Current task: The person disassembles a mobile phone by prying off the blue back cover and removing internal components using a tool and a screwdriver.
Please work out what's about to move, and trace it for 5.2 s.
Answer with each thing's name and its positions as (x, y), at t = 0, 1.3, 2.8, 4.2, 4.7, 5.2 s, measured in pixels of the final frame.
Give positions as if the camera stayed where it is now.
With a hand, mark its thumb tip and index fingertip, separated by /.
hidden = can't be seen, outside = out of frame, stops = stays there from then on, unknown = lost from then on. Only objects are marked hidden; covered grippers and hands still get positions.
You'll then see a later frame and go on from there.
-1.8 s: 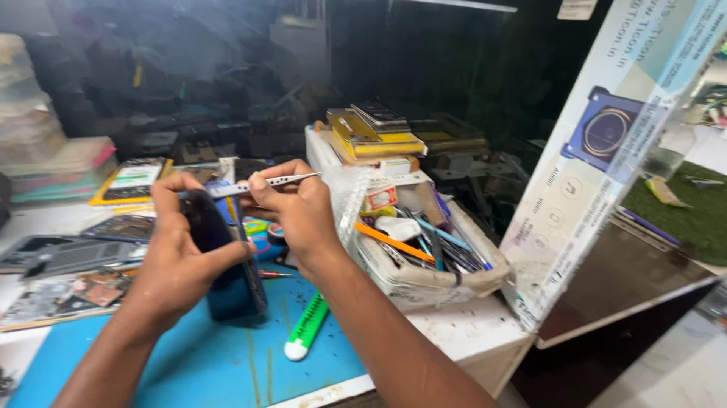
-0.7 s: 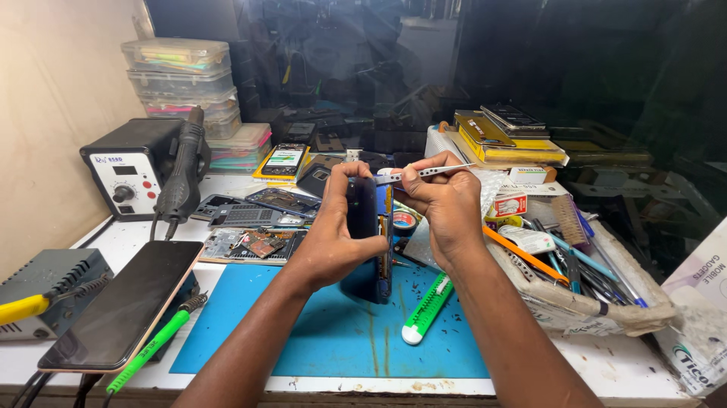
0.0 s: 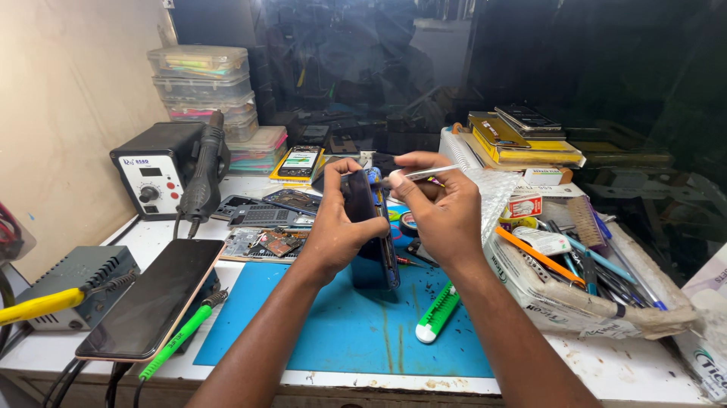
blue phone body: (385, 232) (386, 230) (374, 231) (369, 234) (375, 234) (393, 223)
dark blue phone back cover: (366, 229) (366, 232) (361, 231) (347, 230) stops
metal tweezers: (416, 176) (409, 184) (451, 178) (393, 210) (401, 205) hidden
left hand: (387, 226)/(360, 171) (382, 226)/(355, 176) (371, 227)/(348, 177) (351, 189)/(353, 201) (349, 189)/(356, 198) (349, 186)/(358, 192)
right hand: (396, 178)/(401, 164) (409, 177)/(410, 181) (441, 160)/(426, 159) (371, 203)/(376, 204) (381, 196)/(380, 205) (406, 183)/(395, 191)

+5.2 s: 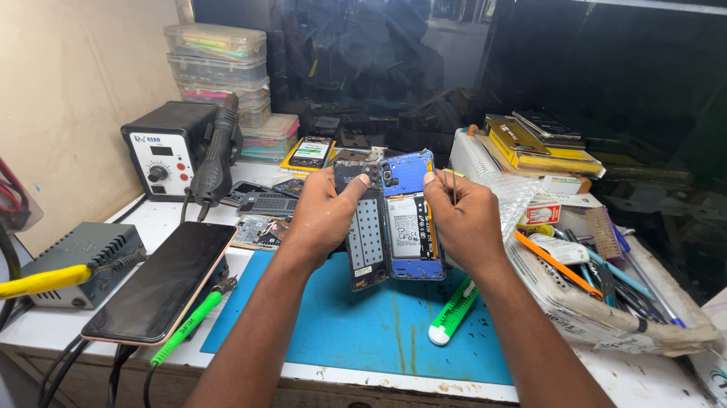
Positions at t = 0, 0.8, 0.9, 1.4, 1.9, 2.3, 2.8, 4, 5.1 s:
blue phone body: (410, 219) (403, 218) (396, 218) (393, 201) (392, 200) (392, 202) (395, 208) (395, 212) (400, 248)
dark blue phone back cover: (363, 227) (376, 225) (377, 220) (395, 196) (393, 197) (394, 199) (398, 204) (397, 209) (374, 258)
metal tweezers: hidden hidden hidden (506, 162) (461, 162) (462, 167) (458, 171) stops
left hand: (368, 178)/(376, 185) (406, 198)/(400, 177) (409, 201)/(393, 175) (409, 228)/(381, 148) (408, 228)/(378, 153) (409, 228)/(380, 152) (414, 227)/(378, 157) (423, 226)/(381, 158) (411, 223)/(418, 195)
right hand: (428, 178)/(414, 186) (420, 178)/(404, 187) (414, 183)/(404, 187) (531, 142)/(486, 156) (457, 158)/(462, 154) (455, 160)/(464, 158) (446, 164)/(459, 163) (447, 165)/(456, 168) (443, 170)/(454, 177)

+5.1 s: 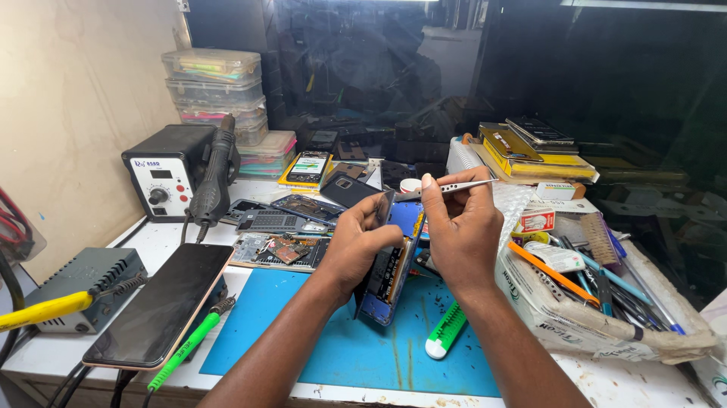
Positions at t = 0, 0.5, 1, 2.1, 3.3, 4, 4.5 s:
blue phone body: (391, 261) (383, 267) stops
dark blue phone back cover: (366, 272) (356, 273) (350, 279) hidden hidden hidden hidden
metal tweezers: (443, 189) (462, 154) (441, 170) (419, 205) (422, 215) (424, 196) (434, 190)
left hand: (400, 236)/(407, 207) (385, 228)/(398, 220) (385, 196)/(411, 221) (384, 194)/(402, 219) (380, 191)/(401, 217) (386, 192)/(404, 216) (392, 197)/(411, 219)
right hand: (429, 182)/(440, 189) (481, 160)/(470, 139) (427, 171)/(428, 164) (396, 212)/(404, 207) (395, 217)/(401, 212) (403, 203)/(415, 197) (417, 194)/(429, 187)

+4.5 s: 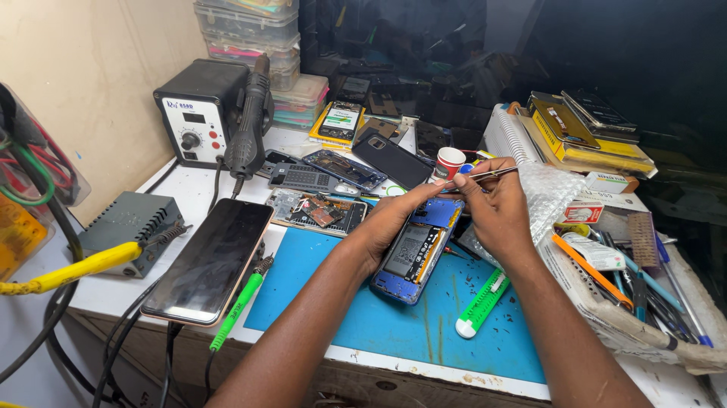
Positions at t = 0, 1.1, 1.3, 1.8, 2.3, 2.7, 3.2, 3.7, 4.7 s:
metal tweezers: (479, 176) (476, 177) (483, 175) (494, 169) (499, 163) (499, 169) (496, 174) (498, 172) (516, 165)
left hand: (441, 183)/(452, 204) (442, 200)/(447, 217) (443, 221)/(440, 223) (440, 218)/(452, 205) (437, 227)/(456, 212) (435, 222)/(452, 210) (437, 219)/(449, 211) (439, 227)/(445, 217) (439, 222)/(428, 179)
right hand: (461, 178)/(475, 171) (456, 183)/(469, 176) (459, 180)/(473, 174) (470, 167)/(486, 164) (482, 162)/(489, 161) (475, 166)/(490, 167) (471, 168)/(488, 167) (473, 168)/(488, 166) (503, 159)/(499, 161)

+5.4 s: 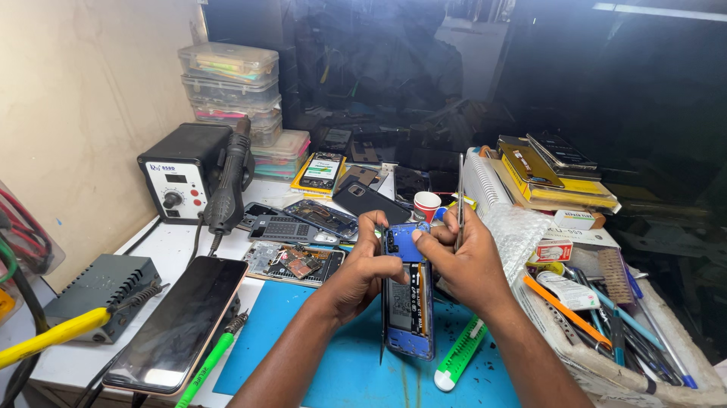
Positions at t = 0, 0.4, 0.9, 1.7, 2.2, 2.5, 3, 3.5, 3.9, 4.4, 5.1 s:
blue phone body: (409, 291) (419, 284) (412, 291) (412, 283) (435, 270) (443, 267) (442, 263) (479, 233) (467, 238) stops
dark blue phone back cover: (382, 297) (374, 284) (369, 288) (373, 286) (385, 280) (396, 277) (400, 271) (365, 229) (382, 236) (384, 247) (383, 241)
metal tweezers: (461, 198) (477, 197) (453, 199) (450, 201) (483, 192) (491, 192) (499, 193) (565, 188) (554, 196) (552, 194) (549, 192)
left hand: (397, 272)/(387, 223) (382, 244)/(395, 217) (388, 226)/(392, 227) (389, 223)/(383, 222) (389, 216)/(396, 221) (393, 210)/(401, 212) (391, 209)/(398, 212) (338, 183)/(348, 187) (351, 193)/(358, 195) (370, 205)/(374, 208) (356, 201)/(359, 203)
right hand: (416, 236)/(447, 232) (433, 226)/(457, 230) (422, 235)/(448, 240) (419, 233)/(444, 240) (442, 214)/(461, 219) (452, 210)/(469, 214) (453, 209)/(473, 211) (510, 193)/(523, 201) (506, 196)/(522, 207) (503, 195)/(518, 208) (497, 195)/(514, 207)

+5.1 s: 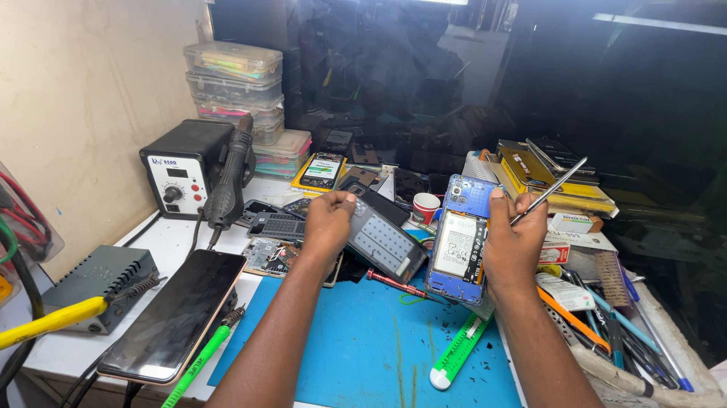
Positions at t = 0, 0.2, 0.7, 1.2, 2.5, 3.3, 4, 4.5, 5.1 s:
blue phone body: (461, 239) (456, 246) (448, 254) (448, 254) (447, 255) (448, 255) (455, 247) (442, 258) (421, 263)
dark blue phone back cover: (381, 239) (384, 232) (383, 236) (385, 240) (380, 247) (379, 240) (350, 210) (348, 220) (291, 230)
metal tweezers: (549, 192) (531, 189) (510, 190) (510, 189) (509, 188) (510, 189) (526, 188) (503, 187) (483, 194)
left hand: (354, 198)/(358, 201) (352, 195)/(359, 194) (360, 193)/(364, 198) (359, 191)/(365, 198) (361, 201)/(370, 192) (359, 199)/(361, 191) (310, 195)/(302, 196) (335, 193)/(307, 191) (400, 199)/(407, 212)
right hand: (497, 194)/(514, 207) (484, 196)/(500, 205) (466, 200)/(483, 209) (468, 200)/(484, 208) (465, 200)/(483, 209) (466, 205)/(484, 213) (480, 198)/(496, 209) (459, 203)/(477, 210) (440, 210)/(459, 217)

